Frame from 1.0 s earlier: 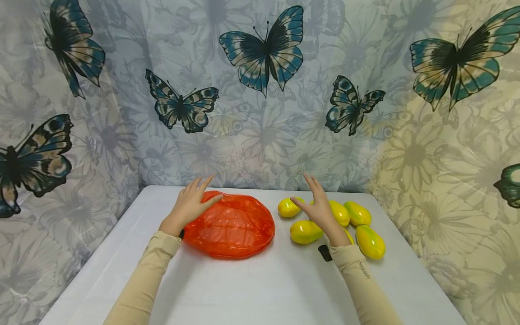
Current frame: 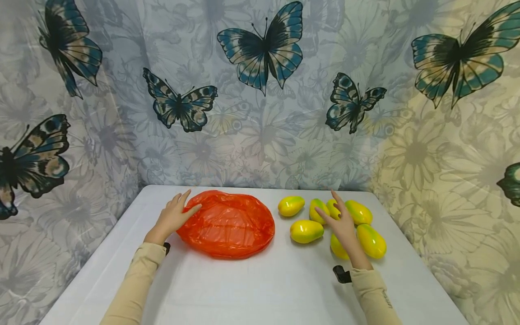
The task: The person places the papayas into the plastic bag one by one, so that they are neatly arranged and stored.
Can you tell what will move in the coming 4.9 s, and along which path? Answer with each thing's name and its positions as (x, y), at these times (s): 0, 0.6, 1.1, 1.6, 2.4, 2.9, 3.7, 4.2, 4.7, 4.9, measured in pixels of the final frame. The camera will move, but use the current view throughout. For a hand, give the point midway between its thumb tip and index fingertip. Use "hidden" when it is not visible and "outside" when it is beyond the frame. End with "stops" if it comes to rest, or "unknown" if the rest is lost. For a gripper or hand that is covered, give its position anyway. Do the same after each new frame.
yellow papaya: (371, 242) (371, 242) (371, 242) (371, 242) (371, 242) (371, 239) (372, 237) (370, 228) (361, 220) (357, 217)
left hand: (200, 198) (194, 203) (191, 208) (191, 212) (188, 212) unknown

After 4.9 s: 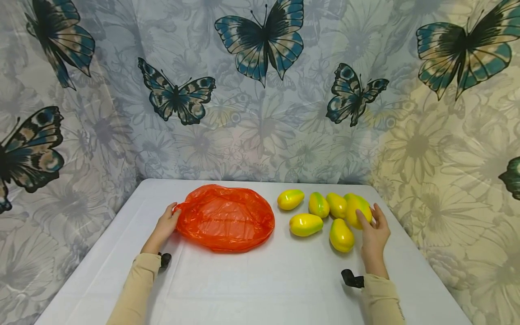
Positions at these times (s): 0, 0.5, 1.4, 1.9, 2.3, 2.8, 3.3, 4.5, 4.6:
yellow papaya: (358, 213) (343, 204) (314, 196) (300, 195) (290, 194) (281, 195) (271, 196) (246, 198) (244, 199)
right hand: (376, 206) (360, 198) (328, 189) (312, 188) (303, 188) (293, 189) (283, 190) (255, 192) (254, 193)

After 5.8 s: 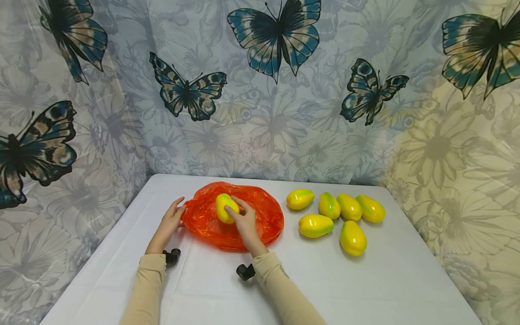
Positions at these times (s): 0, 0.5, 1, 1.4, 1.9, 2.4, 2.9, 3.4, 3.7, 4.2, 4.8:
yellow papaya: (227, 209) (217, 210) (211, 211) (208, 212) (204, 213) (203, 217) stops
right hand: (235, 201) (224, 202) (218, 204) (215, 205) (214, 206) (211, 212) (210, 213) (210, 213) (211, 211) (216, 206) (224, 202)

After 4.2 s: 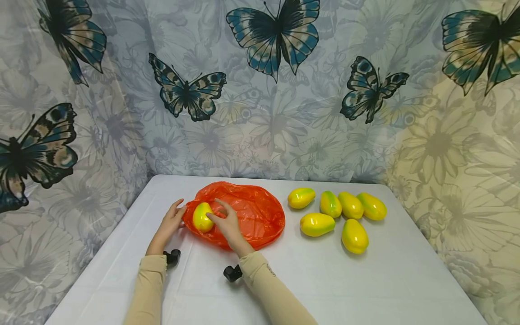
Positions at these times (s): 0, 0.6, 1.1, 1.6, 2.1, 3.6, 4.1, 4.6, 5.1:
right hand: (217, 206) (224, 201) (238, 196) (248, 193) (261, 192) (305, 192) (324, 193) (343, 195) (361, 198)

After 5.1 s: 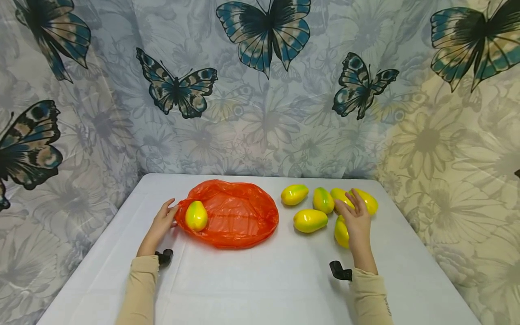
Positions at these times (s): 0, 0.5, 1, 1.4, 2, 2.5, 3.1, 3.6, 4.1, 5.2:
yellow papaya: (344, 232) (344, 232) (344, 232) (344, 232) (346, 231) (346, 228) (346, 221) (338, 212) (319, 203) (277, 192)
right hand: (353, 194) (362, 201) (365, 210) (362, 218) (359, 220) (361, 218) (361, 210) (349, 201) (330, 192) (285, 183)

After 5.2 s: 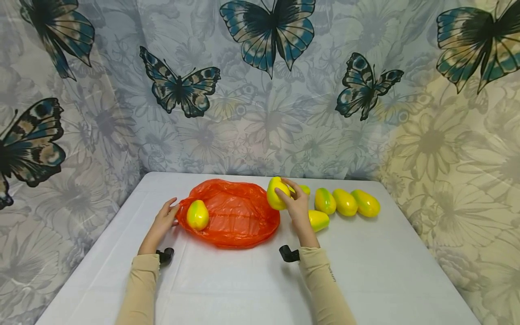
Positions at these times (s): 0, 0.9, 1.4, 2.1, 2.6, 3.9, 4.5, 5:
yellow papaya: (279, 193) (253, 196) (237, 198) (220, 205) (215, 211) (218, 217) stops
right hand: (287, 184) (259, 186) (243, 189) (226, 195) (219, 200) (224, 208) (225, 207) (230, 203)

